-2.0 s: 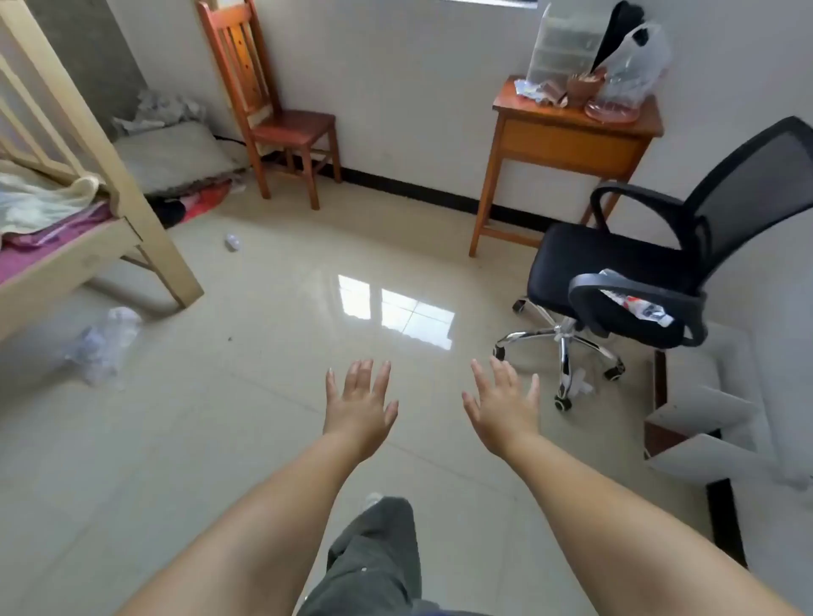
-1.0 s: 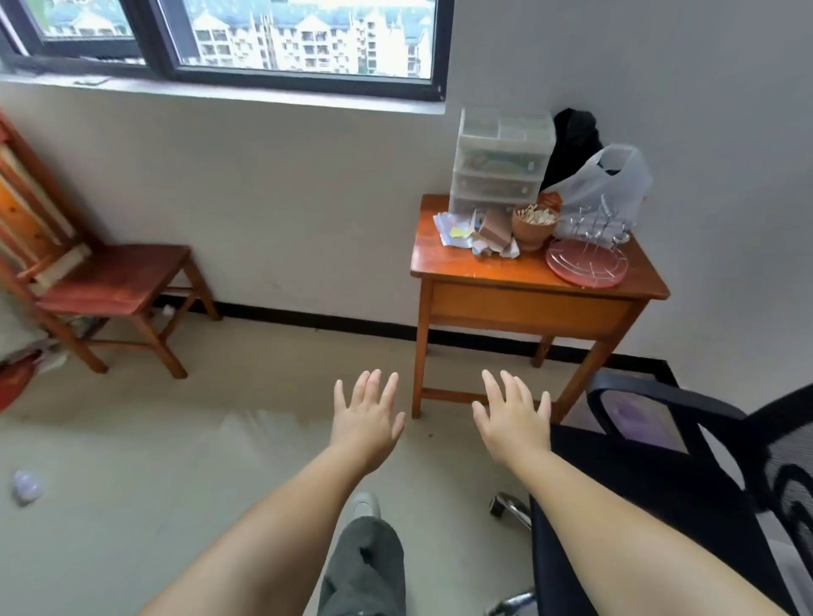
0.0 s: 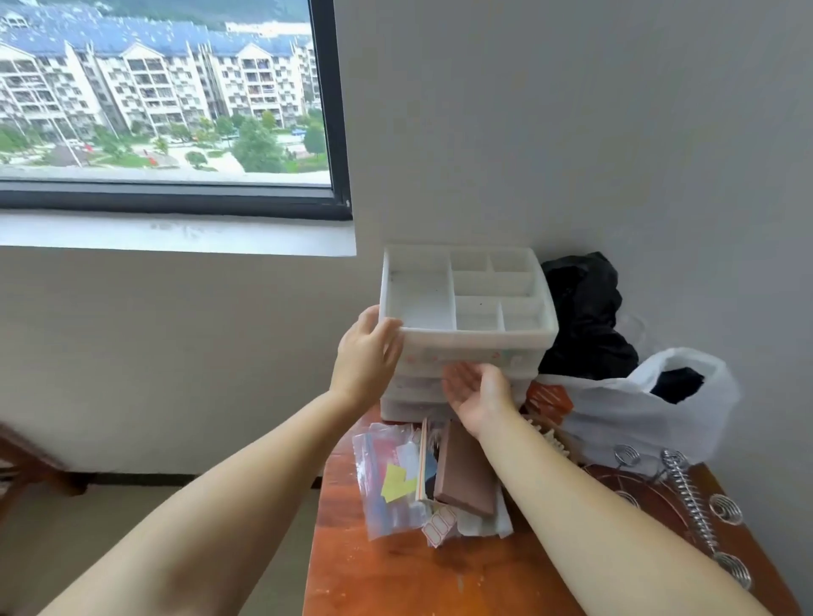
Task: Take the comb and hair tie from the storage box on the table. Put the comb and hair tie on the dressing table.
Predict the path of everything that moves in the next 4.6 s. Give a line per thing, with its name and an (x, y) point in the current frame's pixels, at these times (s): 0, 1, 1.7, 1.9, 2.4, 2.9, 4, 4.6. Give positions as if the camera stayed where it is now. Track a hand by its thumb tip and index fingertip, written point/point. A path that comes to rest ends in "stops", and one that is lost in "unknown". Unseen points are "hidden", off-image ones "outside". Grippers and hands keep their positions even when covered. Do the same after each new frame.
translucent plastic drawer: (465, 357) (469, 408) (469, 408) (469, 408) (469, 408) (469, 408) hidden hidden
pair of teal combs: hidden (459, 386) (448, 370) (451, 377) (458, 381) (456, 380) hidden hidden
beige scrunchie hair tie: hidden (413, 408) (424, 420) (421, 437) (427, 422) (416, 430) hidden hidden
left hand: (397, 333)/(397, 330) (390, 343)/(390, 306) (414, 390)/(415, 379) (409, 401)/(413, 383) (419, 393)/(415, 399) (403, 408)/(395, 422) unknown
right hand: (463, 365)/(457, 358) (463, 459)/(449, 451) (476, 390)/(480, 366) (476, 398)/(482, 377) (494, 393)/(486, 384) (483, 415)/(479, 404) unknown

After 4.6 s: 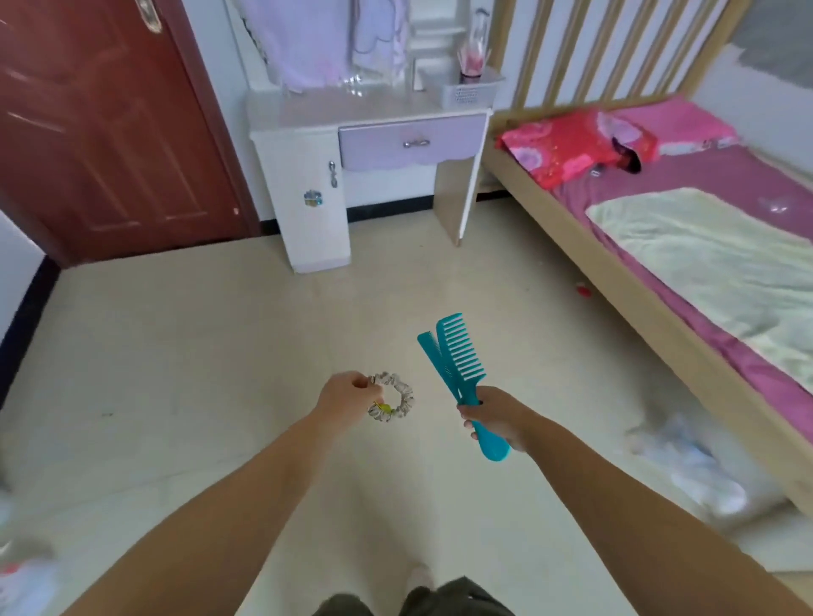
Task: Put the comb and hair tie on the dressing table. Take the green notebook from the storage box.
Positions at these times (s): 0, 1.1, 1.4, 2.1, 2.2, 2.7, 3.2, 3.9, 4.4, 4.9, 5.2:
pair of teal combs: (465, 384) (422, 111) (406, 103) (402, 104) stops
beige scrunchie hair tie: (389, 396) (385, 104) (379, 96) (374, 103) stops
left hand: (376, 395)/(374, 402) (381, 109)/(381, 103) (376, 96)/(376, 98) (370, 103)/(366, 106) (370, 103)/(366, 107) (405, 91)/(406, 89) (443, 152)/(462, 150) (470, 364)/(504, 380) outside unknown
right hand: (460, 408)/(460, 407) (420, 118)/(420, 119) (402, 107)/(404, 112) (403, 107)/(407, 109) (402, 108)/(408, 111) (424, 100)/(430, 106) (440, 175)/(458, 182) (395, 398)/(400, 435) outside unknown

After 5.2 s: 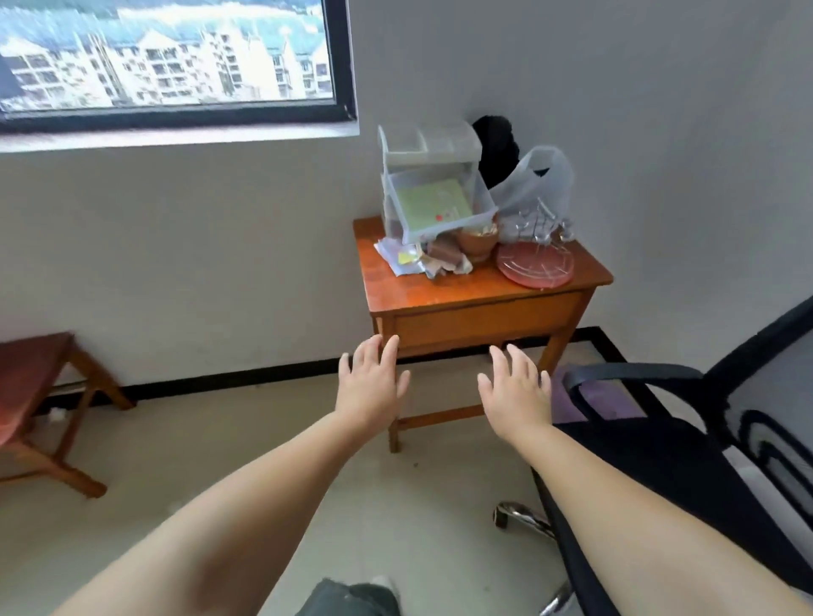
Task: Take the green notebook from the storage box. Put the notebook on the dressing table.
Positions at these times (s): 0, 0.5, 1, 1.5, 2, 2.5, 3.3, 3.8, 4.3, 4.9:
translucent plastic drawer: (438, 205) (438, 205) (442, 204) (432, 199) (436, 180) (432, 182) hidden hidden hidden hidden
green cartoon notebook: (434, 205) (434, 205) (432, 213) (459, 178) (432, 221) (424, 209) (256, 503) outside hidden hidden
left hand: (404, 367)/(391, 332) (418, 244)/(392, 224) (419, 232)/(414, 229) (413, 213)/(399, 220) (403, 184)/(386, 195) (393, 182)/(386, 190) (261, 538)/(256, 529) unknown
right hand: (484, 372)/(494, 346) (462, 214)/(465, 200) (452, 200)/(461, 204) (486, 172)/(476, 172) (444, 189)/(440, 198) (439, 181)/(433, 185) (262, 419)/(262, 431) outside unknown

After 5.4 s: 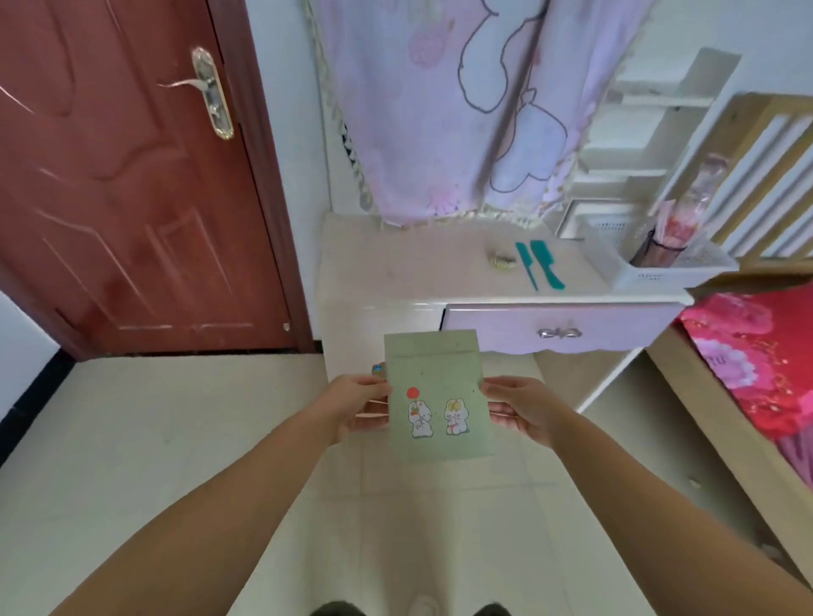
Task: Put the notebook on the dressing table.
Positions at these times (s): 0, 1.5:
beige scrunchie hair tie: (503, 260) (500, 242)
green cartoon notebook: (438, 395) (450, 264)
left hand: (393, 389)/(397, 388) (418, 268)/(419, 265)
right hand: (479, 386)/(476, 383) (480, 225)/(483, 230)

